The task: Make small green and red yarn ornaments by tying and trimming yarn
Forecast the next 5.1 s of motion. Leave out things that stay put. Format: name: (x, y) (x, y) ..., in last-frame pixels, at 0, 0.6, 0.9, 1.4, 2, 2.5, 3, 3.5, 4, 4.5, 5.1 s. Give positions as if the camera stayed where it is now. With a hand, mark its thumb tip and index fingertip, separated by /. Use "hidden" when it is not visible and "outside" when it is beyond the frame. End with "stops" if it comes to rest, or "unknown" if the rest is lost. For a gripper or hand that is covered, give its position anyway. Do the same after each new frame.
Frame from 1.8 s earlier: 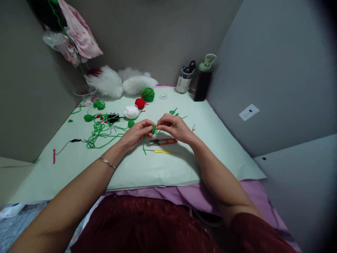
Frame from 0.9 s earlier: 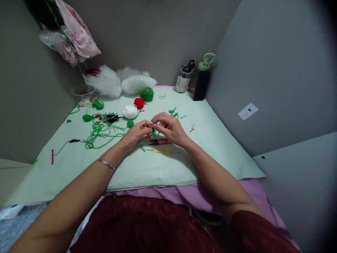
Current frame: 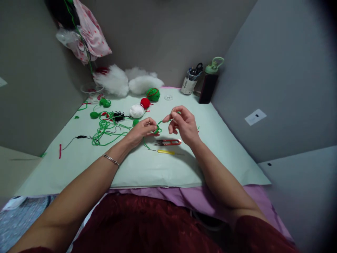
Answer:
metal sewing needle: (171, 117) (174, 114) (164, 124) (162, 126) (163, 125) (161, 127) (161, 124) (161, 125) (161, 125) hidden hidden
left hand: (158, 128)/(155, 127) (159, 125)/(159, 126) (158, 124)/(157, 124) (159, 125)/(159, 126) (159, 125)/(159, 126) (159, 128)/(159, 127) (158, 125)/(159, 122) (159, 126)/(159, 122) (160, 127)/(161, 122) (160, 128)/(156, 125) (160, 131)/(158, 127)
right hand: (171, 112)/(171, 116) (175, 113)/(175, 116) (165, 123)/(163, 126) (164, 125)/(163, 128) (165, 126)/(164, 128) (163, 127)/(162, 129) (164, 126)/(160, 127) (162, 126)/(163, 128) (161, 127)/(163, 128) (160, 128)/(157, 123) (159, 128)/(157, 129)

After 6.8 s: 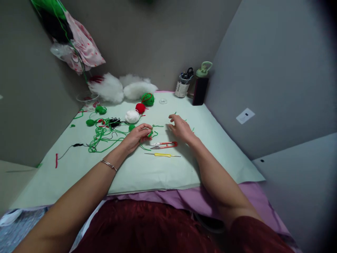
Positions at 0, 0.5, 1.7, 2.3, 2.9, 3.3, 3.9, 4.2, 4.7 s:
red thread snips: (165, 145) (160, 142) (158, 132) (164, 137) (162, 134) (160, 132) stops
green yarn offcut: hidden hidden hidden hidden (154, 131) (151, 119) (149, 118) (89, 92) (84, 88)
left hand: (153, 131)/(152, 129) (149, 128)/(145, 126) (153, 133)/(155, 124) (151, 128)/(153, 124) (154, 129)/(156, 129) (143, 119)/(141, 114) (133, 113)/(130, 109) (82, 93)/(75, 90) (81, 85)/(81, 86)
right hand: (170, 124)/(168, 122) (162, 142)/(161, 143) (156, 129)/(162, 136) (163, 129)/(165, 134) (157, 129)/(157, 130) (162, 124)/(160, 125) (162, 126)/(159, 127) (162, 127)/(159, 128) (158, 129)/(157, 131)

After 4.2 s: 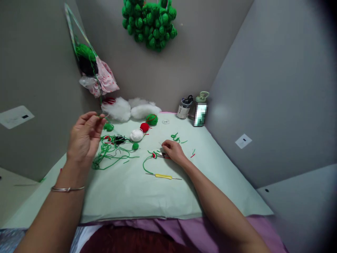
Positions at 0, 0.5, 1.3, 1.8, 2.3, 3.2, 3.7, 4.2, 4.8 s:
metal sewing needle: hidden hidden hidden hidden hidden (170, 133) (184, 129) (181, 130) (161, 139)
long black thread: (83, 161) (83, 161) (83, 161) (83, 161) (83, 149) (156, 137) (129, 131) (140, 142) (120, 150)
green yarn offcut: (105, 117) (100, 110) hidden hidden hidden hidden hidden hidden hidden
tangled black yarn bundle: (120, 140) (120, 140) (118, 140) (118, 133) stops
left hand: (100, 117)/(95, 115) (98, 108)/(97, 109) (123, 136)/(120, 136) unknown
right hand: (164, 147)/(162, 148) (161, 149)/(159, 151) (160, 150)/(158, 151) (160, 150)/(159, 151) (161, 144)/(161, 146) (170, 137)/(171, 138) (183, 130)/(185, 132) (180, 131)/(181, 133) (162, 143)/(163, 144)

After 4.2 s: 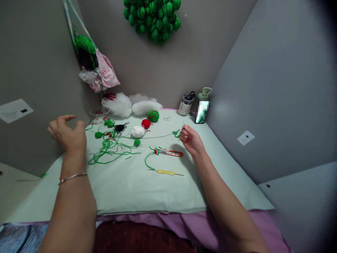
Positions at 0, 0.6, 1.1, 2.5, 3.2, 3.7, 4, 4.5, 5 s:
metal sewing needle: (184, 126) (164, 135) (160, 141) (163, 138) (163, 137) (163, 138) (163, 139) (163, 138) (161, 140)
long black thread: (142, 138) (123, 145) (123, 144) (127, 144) (127, 144) (127, 145) (127, 144) (127, 144) (130, 145)
right hand: (183, 127)/(184, 129) (165, 138)/(166, 140) (161, 143)/(161, 145) (163, 140)/(162, 142) (164, 140)/(163, 142) (164, 140)/(163, 142) (163, 140)/(163, 143) (164, 139)/(163, 141) (162, 142)/(161, 143)

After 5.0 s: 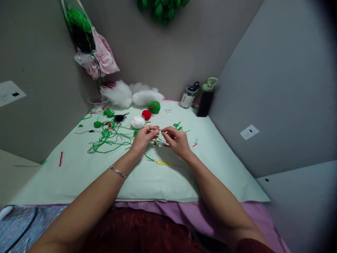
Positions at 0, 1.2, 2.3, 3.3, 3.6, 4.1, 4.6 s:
metal sewing needle: (161, 131) (188, 119) (215, 128) (216, 126) (217, 127) stops
long black thread: (129, 135) (165, 128) (159, 133) (168, 143) (169, 142) stops
left hand: (161, 130)/(159, 131) (142, 139)/(141, 139) (98, 141)/(97, 143) unknown
right hand: (162, 133)/(161, 134) (193, 114)/(195, 118) (229, 122)/(230, 124) (228, 119)/(227, 123) (230, 121)/(230, 123) (233, 124)/(233, 125) (231, 120)/(231, 124)

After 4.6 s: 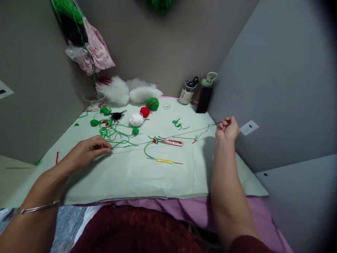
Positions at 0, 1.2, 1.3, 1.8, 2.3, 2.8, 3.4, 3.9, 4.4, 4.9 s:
metal sewing needle: (219, 123) hidden hidden hidden hidden hidden hidden hidden hidden (203, 121)
long black thread: (168, 138) (157, 138) (157, 138) (156, 130) (179, 136) (157, 141) (155, 144) (152, 146) (154, 134) (189, 140)
left hand: (112, 149)/(112, 150) (156, 138)/(156, 140) (156, 138)/(155, 141) (150, 127)/(150, 133) (153, 133)/(154, 134) (155, 140)/(152, 143) (155, 139)/(148, 139) (152, 135)/(148, 129) (147, 128)/(144, 126) (157, 156)/(160, 154)
right hand: (231, 115)/(231, 120) (157, 132)/(160, 135) (157, 133)/(160, 136) (161, 130)/(162, 132) (150, 146)/(151, 149) (158, 133)/(160, 136) (158, 136)/(160, 138) (155, 140)/(157, 141) (163, 137)/(164, 139) (209, 122)/(207, 125)

